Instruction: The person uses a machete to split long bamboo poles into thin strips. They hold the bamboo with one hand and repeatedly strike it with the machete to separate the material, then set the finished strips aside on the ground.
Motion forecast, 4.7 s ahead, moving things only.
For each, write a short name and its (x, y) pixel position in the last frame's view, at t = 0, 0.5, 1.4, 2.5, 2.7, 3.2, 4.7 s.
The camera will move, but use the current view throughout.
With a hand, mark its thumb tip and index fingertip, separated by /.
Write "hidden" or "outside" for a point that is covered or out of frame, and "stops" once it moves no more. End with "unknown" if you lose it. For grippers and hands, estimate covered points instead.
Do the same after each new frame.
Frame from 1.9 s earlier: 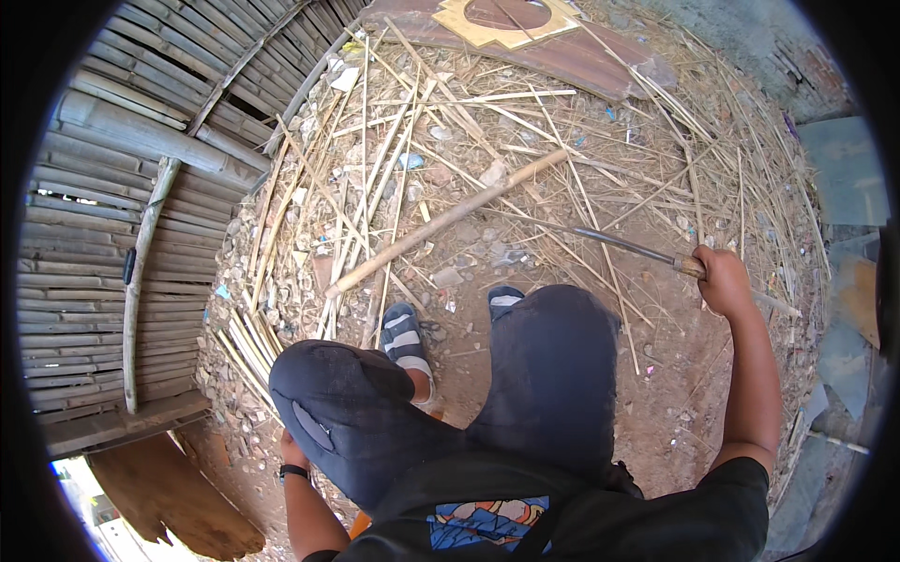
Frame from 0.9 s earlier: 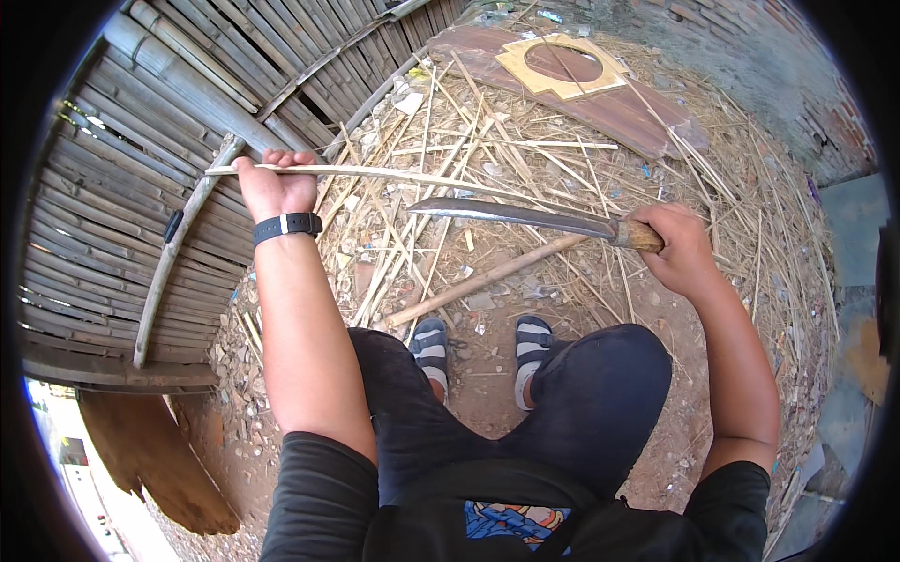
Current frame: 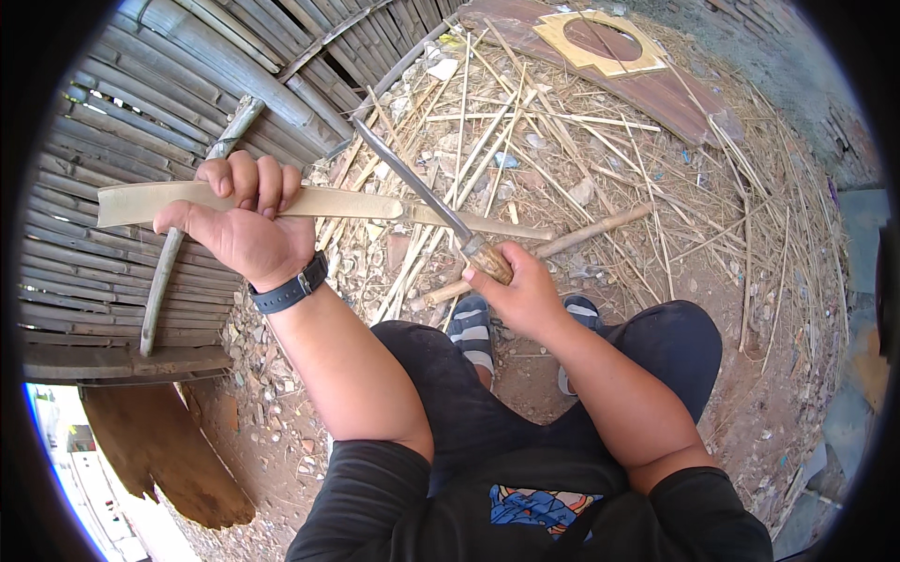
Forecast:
machete with wooden handle: (433, 201) (452, 219) (420, 230) (454, 226) (394, 224) (382, 221) (388, 213)
long split bamboo strip: (373, 207) (396, 200) (382, 204) (373, 204) (379, 202) (379, 201) (373, 205)
left hand: (144, 232)/(227, 183) (179, 199)/(262, 165) (164, 211)/(243, 177) (167, 215)/(241, 180) (162, 208)/(239, 174) (160, 204)/(239, 172) (161, 209)/(234, 179)
right hand: (470, 267)/(488, 261) (465, 288)/(482, 280) (455, 300)/(466, 288) (479, 285)/(485, 278) (446, 293)/(453, 280) (439, 296)/(446, 278) (426, 280)/(441, 264)

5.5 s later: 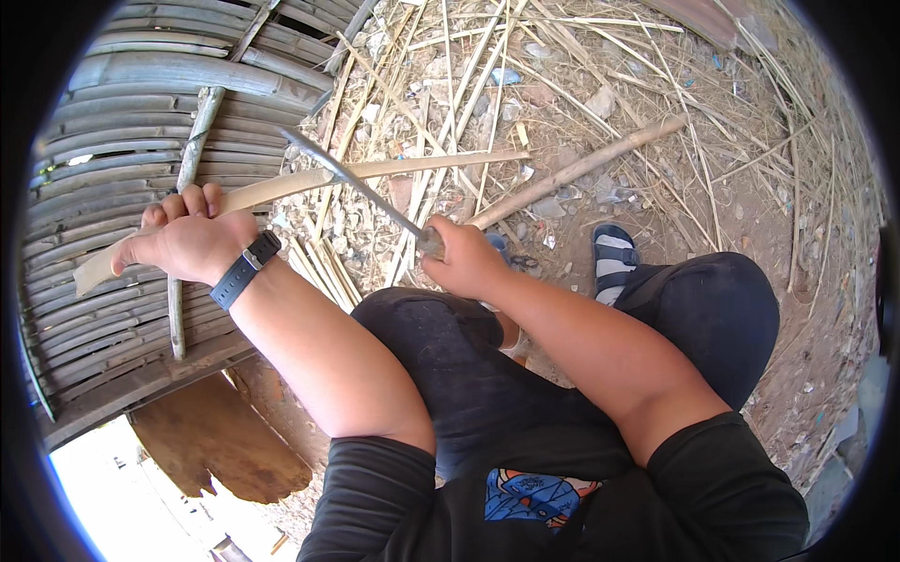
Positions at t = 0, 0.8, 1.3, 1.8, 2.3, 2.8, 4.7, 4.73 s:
machete with wooden handle: (366, 190) (348, 206) (358, 195) (330, 210) (386, 175) (466, 177) (448, 155) (422, 148)
long split bamboo strip: (318, 177) (322, 174) (310, 176) (321, 175) (327, 173) (318, 178) (338, 161) (338, 162)
left hand: (109, 276)/(161, 213) (110, 278)/(160, 213) (103, 275)/(159, 206) (108, 278)/(160, 214) (105, 277)/(159, 210) (110, 276)/(160, 214) (89, 291)/(148, 219) (88, 291)/(148, 219)
right hand: (430, 258)/(435, 227) (422, 270)/(423, 238) (421, 261)/(423, 233) (415, 269)/(416, 238) (438, 251)/(440, 226) (470, 246)/(476, 230) (468, 231)/(470, 215) (459, 229)/(458, 212)

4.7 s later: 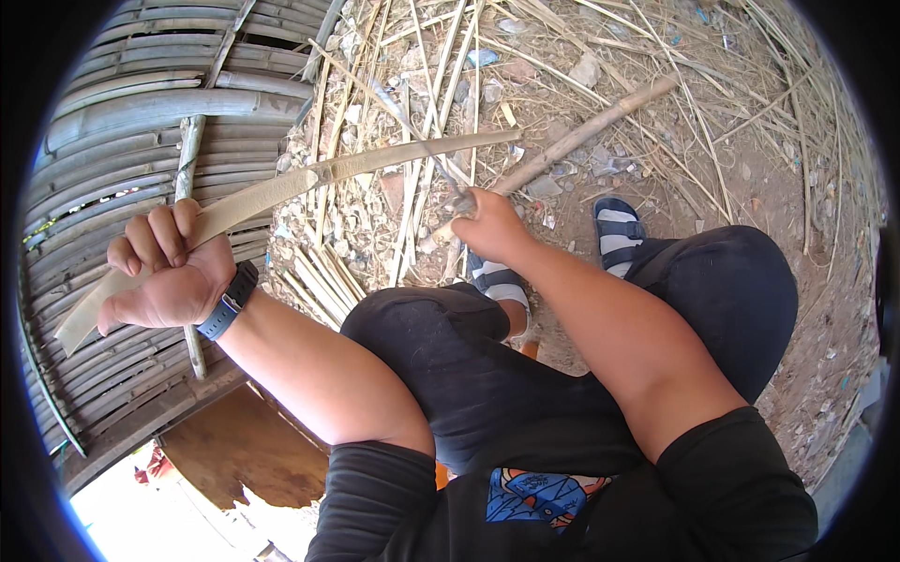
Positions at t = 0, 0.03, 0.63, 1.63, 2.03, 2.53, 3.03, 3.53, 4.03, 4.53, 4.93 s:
machete with wooden handle: (426, 148) (397, 145) (316, 171) (461, 154) (475, 164) (490, 158) (440, 138) (447, 152) (443, 136) (415, 138) (459, 142)
left hand: (95, 342)/(135, 269) (95, 341)/(135, 269) (94, 349)/(134, 276) (96, 325)/(142, 250) (105, 339)/(144, 250) (103, 345)/(141, 254) (109, 347)/(141, 256) (101, 344)/(140, 254) (102, 346)/(137, 261) (100, 334)/(134, 251) (106, 340)/(137, 260)
right hand: (457, 223)/(458, 206) (445, 223)/(445, 205) (412, 230)/(407, 204) (472, 225)/(479, 209) (485, 226)/(492, 212) (480, 223)/(486, 214) (449, 222)/(454, 208) (465, 229)/(470, 210) (456, 215)/(467, 200) (446, 214)/(454, 197) (472, 213)/(478, 205)

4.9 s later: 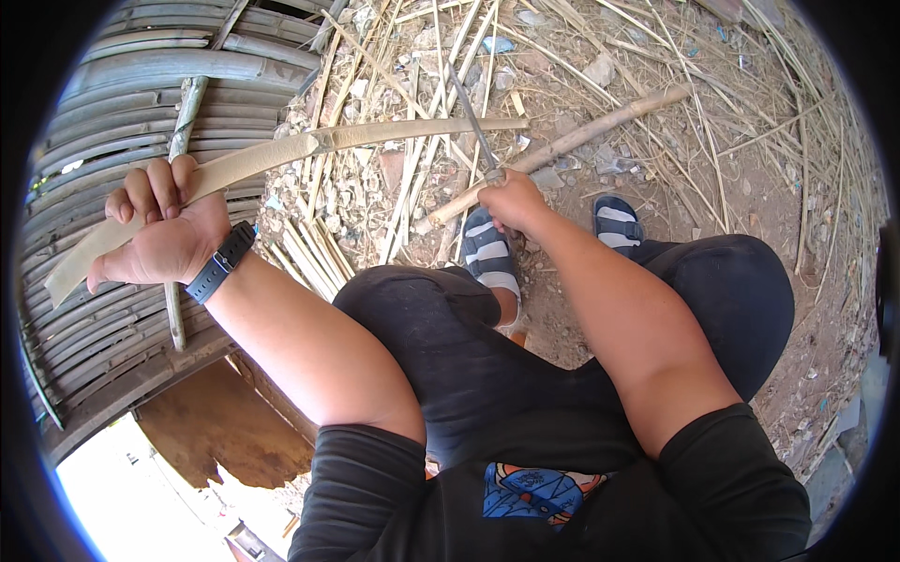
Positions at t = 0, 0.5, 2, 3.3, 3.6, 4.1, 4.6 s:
machete with wooden handle: (474, 124) (431, 110) (444, 148) (428, 88) outside hidden hidden
long split bamboo strip: (307, 143) (319, 133) (312, 137) (286, 156) (219, 138) outside outside
left hand: (86, 295)/(128, 207) (83, 293)/(127, 202) (99, 225)/(127, 207) (79, 356)/(100, 281) (101, 392)/(90, 344) (244, 85)/(129, 73) (495, 84)/(425, 63)
right hand: (479, 196)/(485, 188) (442, 199)/(447, 186) (443, 226)/(464, 203) (423, 176)/(423, 164) (455, 33)/(465, 19) outside outside

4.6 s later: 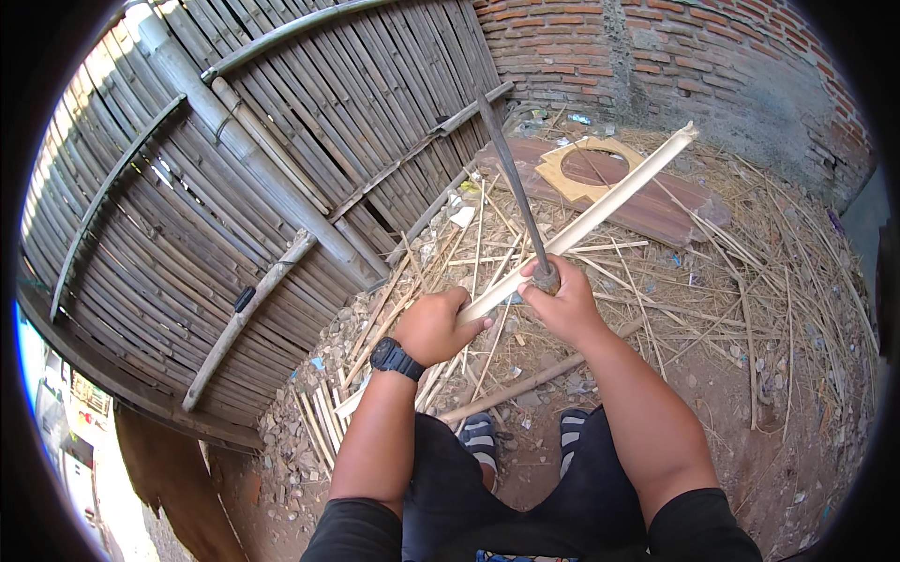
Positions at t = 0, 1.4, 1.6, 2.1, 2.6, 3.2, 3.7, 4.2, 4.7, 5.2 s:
machete with wooden handle: (517, 190) (555, 233) (551, 230) (504, 273) (506, 275) (516, 271) (516, 269) (549, 237) (547, 242) (528, 255)
long split bamboo strip: (570, 236) (484, 284) (478, 287) (465, 293) stops
left hand: (488, 324)/(462, 309) (441, 333)/(428, 347) stops
right hand: (524, 286)/(528, 276) (589, 285)/(598, 273) (582, 289)/(591, 275) (566, 301)/(569, 283) (569, 300)/(576, 284) (573, 298)/(580, 286) (572, 296)/(580, 284) (585, 284)/(592, 274) (583, 287)/(591, 277) (572, 294)/(583, 282)

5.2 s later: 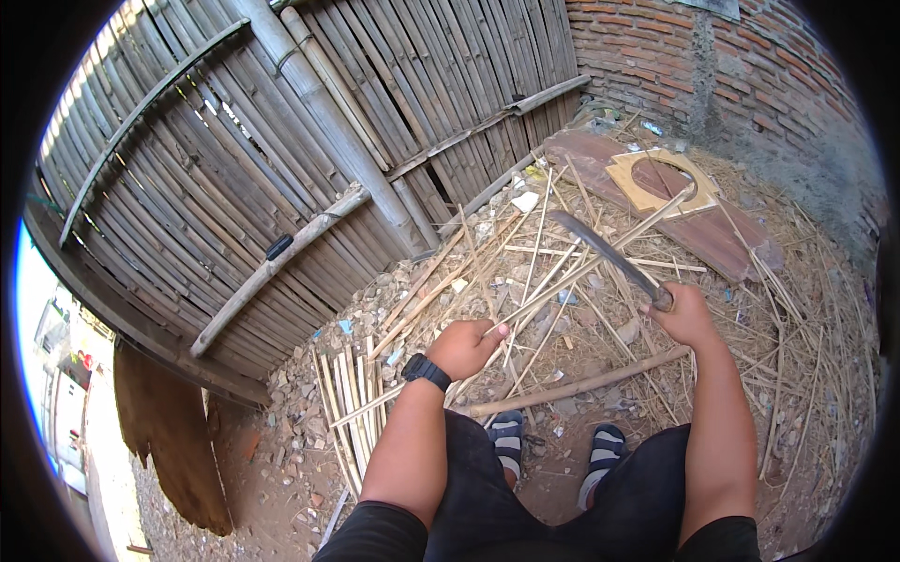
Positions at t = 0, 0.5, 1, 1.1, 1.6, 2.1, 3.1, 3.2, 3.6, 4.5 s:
machete with wooden handle: (616, 259) (618, 259) (618, 262) (666, 226) (676, 222) (659, 227) (558, 297) (571, 281) (583, 266) (605, 251)
long split bamboo strip: (548, 292) (550, 291) (552, 298) (539, 306) (549, 294) (586, 246) (501, 313) (509, 305) (516, 302) (505, 312)
left hand: (508, 328)/(491, 342) (512, 325)/(493, 340) (511, 328)/(491, 344) (509, 330)/(488, 345) (504, 327)/(487, 342) (496, 324)/(484, 344) (390, 426)/(378, 440) (391, 426)/(379, 441) (385, 434)/(378, 459) (380, 436)/(370, 454)
right hand: (654, 310)/(665, 299) (653, 309)/(664, 298) (649, 314)/(661, 300) (664, 299)/(675, 290) (672, 291)/(683, 286) (668, 292)/(678, 285) (639, 322)/(644, 305) (646, 317)/(652, 300) (653, 308)/(658, 291) (663, 305)/(669, 291)

